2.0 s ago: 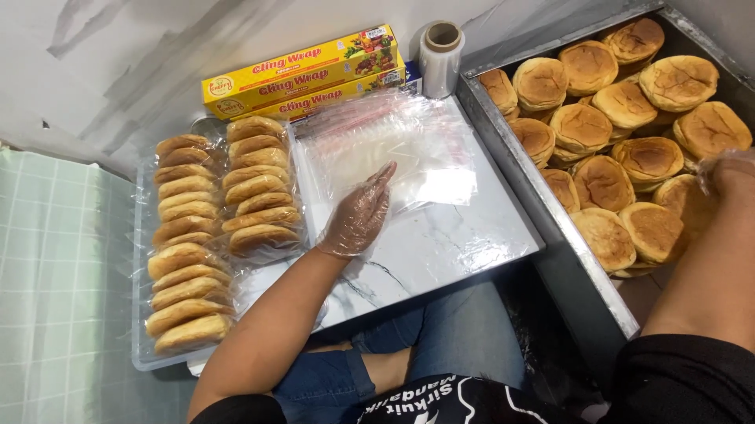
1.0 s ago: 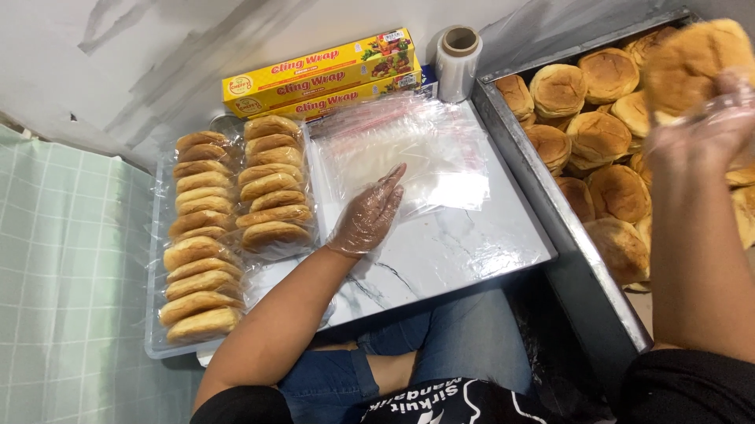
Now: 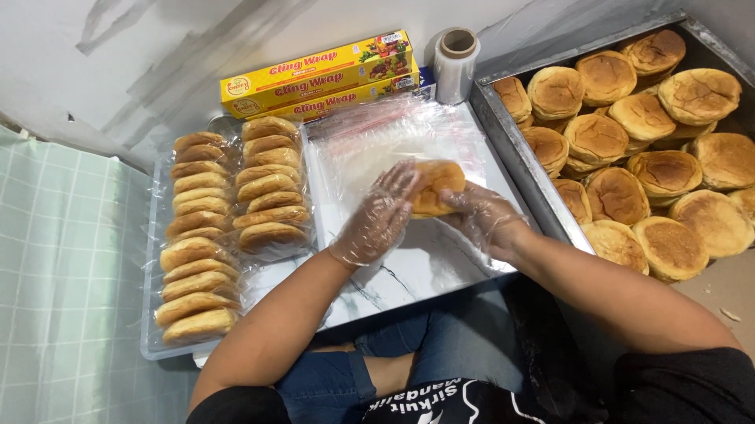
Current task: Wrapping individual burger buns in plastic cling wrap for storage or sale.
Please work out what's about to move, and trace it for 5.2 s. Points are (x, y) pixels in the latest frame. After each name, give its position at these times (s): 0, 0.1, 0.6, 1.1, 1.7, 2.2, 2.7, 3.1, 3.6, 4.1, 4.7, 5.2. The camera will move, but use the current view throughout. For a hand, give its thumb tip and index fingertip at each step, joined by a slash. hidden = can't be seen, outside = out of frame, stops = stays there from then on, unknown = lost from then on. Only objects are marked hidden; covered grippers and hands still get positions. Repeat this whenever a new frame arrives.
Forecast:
large golden burger bun: (432, 187) (428, 188) (419, 174) (418, 201) (413, 205) (404, 208) (373, 180) (377, 178) (413, 189) (420, 192) (414, 199) (415, 207)
clear plastic bag: (425, 188) (424, 188) (419, 184) (418, 206) (420, 212) (415, 214) (390, 180) (393, 173) (413, 181) (417, 188) (415, 191) (415, 198)
left hand: (405, 204)/(420, 173) (415, 213)/(431, 180) (435, 246)/(442, 189) (379, 172)/(391, 166) (390, 185)/(394, 180) (400, 191)/(399, 185) (375, 166)/(368, 161) (361, 164)/(365, 156) (380, 174)/(375, 161) (384, 173)/(385, 174) (382, 178)/(381, 183) (384, 184)/(375, 199)
right hand: (443, 197)/(438, 178) (441, 196)/(432, 182) (444, 187)/(441, 170) (434, 186)/(426, 167) (442, 204)/(434, 178) (433, 207)/(432, 184) (493, 144)/(471, 139) (417, 211)/(413, 182) (446, 168)/(436, 160) (449, 158)/(442, 161) (449, 166)/(447, 165) (455, 164)/(459, 186)

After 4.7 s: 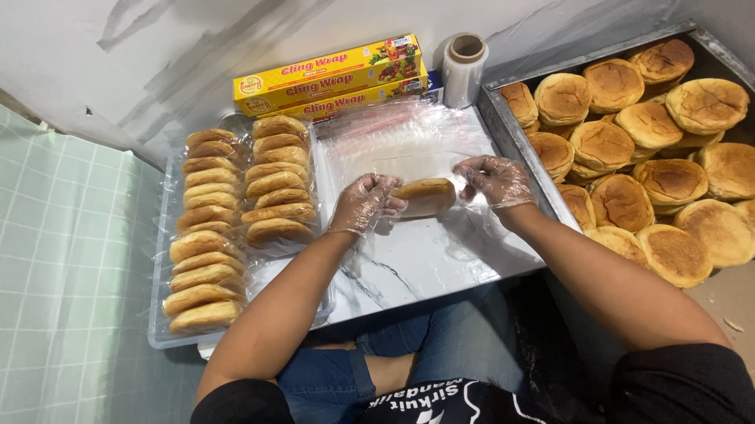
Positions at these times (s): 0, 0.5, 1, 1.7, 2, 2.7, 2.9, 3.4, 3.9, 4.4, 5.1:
large golden burger bun: (422, 198) (423, 205) (424, 208) (414, 212) (412, 214) (428, 188) (425, 201) (422, 209) (425, 237) (406, 183) (404, 178)
clear plastic bag: (423, 191) (423, 198) (424, 204) (414, 209) (412, 212) (426, 195) (424, 207) (420, 216) (421, 241) (406, 188) (404, 181)
left hand: (391, 177)/(389, 182) (392, 183)/(383, 198) (391, 190)/(383, 202) (394, 205)/(388, 212) (394, 202)/(390, 210) (421, 219)/(413, 192) (414, 205)/(417, 201) (413, 204)/(415, 201) (423, 234)/(416, 237) (398, 186)/(398, 181) (402, 191)/(396, 173)
right hand: (458, 166)/(456, 166) (464, 165)/(466, 187) (468, 175)/(475, 187) (422, 218)/(420, 193) (432, 199)/(412, 204) (441, 192)/(444, 176) (422, 203)/(423, 184) (455, 166)/(444, 170) (442, 198)/(439, 181) (451, 183)/(450, 154) (416, 233)/(424, 197)

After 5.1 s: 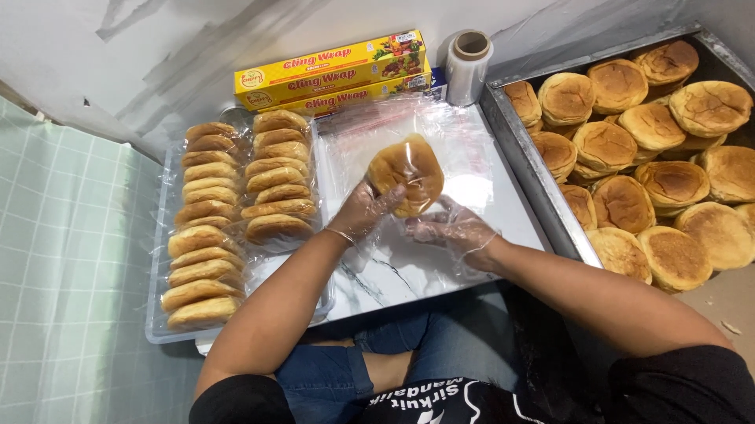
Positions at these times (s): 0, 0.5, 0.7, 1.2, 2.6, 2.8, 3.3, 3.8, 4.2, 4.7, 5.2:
large golden burger bun: (406, 175) (398, 174) (403, 188) (310, 226) hidden hidden (274, 245) (263, 248) stops
clear plastic bag: (406, 179) (398, 176) (403, 188) (312, 225) hidden hidden (275, 247) (263, 249) stops
left hand: (403, 189)/(397, 170) (394, 183)/(389, 162) (406, 195)/(391, 169) (306, 244)/(300, 211) (279, 248)/(279, 237) (286, 262)/(276, 254) (302, 269)/(290, 271) (333, 262)/(323, 262) (385, 200)/(378, 182) (383, 196)/(378, 188) (377, 190)/(371, 194)
right hand: (417, 231)/(425, 194) (432, 225)/(433, 191) (449, 195)/(447, 160) (459, 184)/(459, 155) (453, 189)/(451, 164) (453, 189)/(450, 165) (452, 191)/(447, 170) (452, 190)/(447, 171) (454, 190)/(449, 171) (452, 189)/(447, 171) (454, 179)/(446, 175)

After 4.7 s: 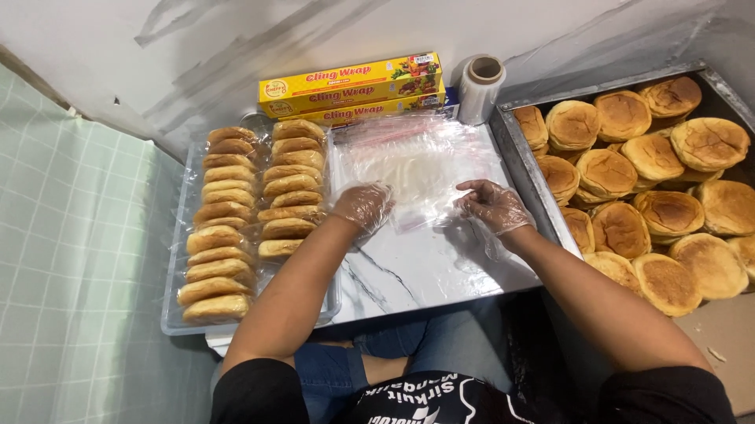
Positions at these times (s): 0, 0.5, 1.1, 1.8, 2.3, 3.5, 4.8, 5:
clear plastic bag: (413, 183) (414, 186) (421, 193) (433, 199) (432, 217) (432, 225) stops
left hand: (393, 205)/(387, 196) (387, 200)/(381, 202) (424, 225)/(418, 186) (411, 188)/(409, 185) (422, 211)/(420, 200) (429, 213)/(431, 205) stops
right hand: (460, 203)/(456, 186) (463, 194)/(455, 189) (467, 195)/(468, 175) (462, 195)/(498, 155) (442, 216)/(446, 196) (445, 217)/(456, 191) (446, 218)/(442, 209) (442, 221)/(435, 207)

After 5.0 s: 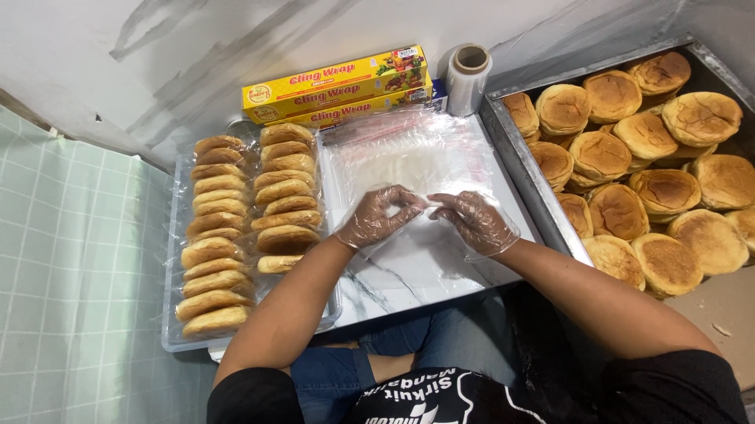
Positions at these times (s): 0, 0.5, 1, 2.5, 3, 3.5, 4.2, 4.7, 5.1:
round golden burger bun: (599, 154) (599, 154) (599, 154) (599, 154) (599, 154) (599, 154) (598, 151) (598, 153) (583, 133)
clear plastic bag: (426, 224) (425, 224) (438, 205) (426, 213) (425, 193) (430, 191) stops
left hand: (422, 205)/(421, 201) (415, 200)/(414, 206) (425, 208)/(415, 166) (424, 217)/(436, 209) (443, 255)/(466, 240) (411, 207)/(426, 181) (407, 201)/(415, 175) (405, 200)/(416, 175) (405, 193)/(412, 170)
right hand: (438, 214)/(429, 200) (438, 223)/(434, 198) (464, 181)/(462, 175) (433, 233)/(433, 221) (424, 234)/(424, 188) (428, 234)/(416, 213) (548, 154)/(566, 144) (540, 158)/(561, 145) (578, 131)/(595, 109)

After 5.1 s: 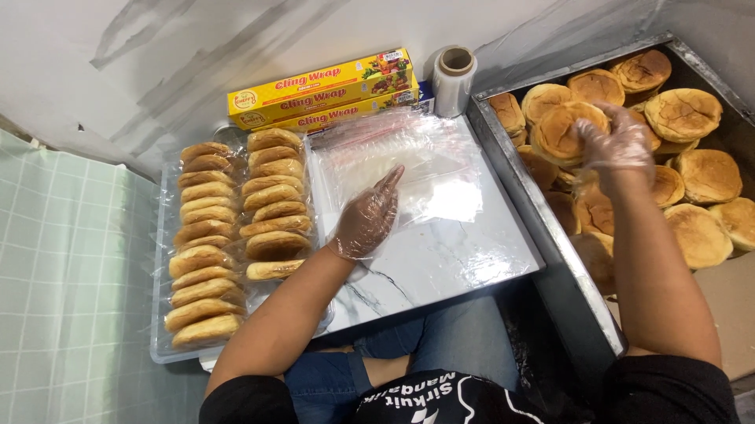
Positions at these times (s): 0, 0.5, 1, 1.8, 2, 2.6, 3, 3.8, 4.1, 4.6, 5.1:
round golden burger bun: (570, 131) (449, 216) (431, 189) (431, 182) (430, 190) (421, 195) (417, 200) (385, 176) (397, 183) (429, 201) (423, 205)
clear plastic bag: (423, 190) (422, 184) (427, 190) (426, 194) (420, 201) (421, 209) (426, 210) (400, 167) (411, 172) (425, 192) (419, 199)
left hand: (397, 195)/(402, 171) (400, 197)/(405, 176) (420, 220)/(438, 193) (382, 200)/(365, 164) (364, 165)/(374, 153) (402, 200)/(405, 182) (405, 209)/(407, 192) (390, 176)/(388, 168) (395, 185)/(398, 174) (396, 187)/(393, 169) (391, 176)/(394, 176)
right hand: (565, 129)/(581, 107) (463, 203)/(449, 195) (454, 195)/(446, 186) (457, 186)/(451, 166) (452, 191)/(443, 169) (450, 200)/(435, 171) (452, 212)/(440, 178) (480, 163)/(463, 149) (436, 201)/(427, 169) (468, 171)/(450, 165) (444, 175)/(437, 174)

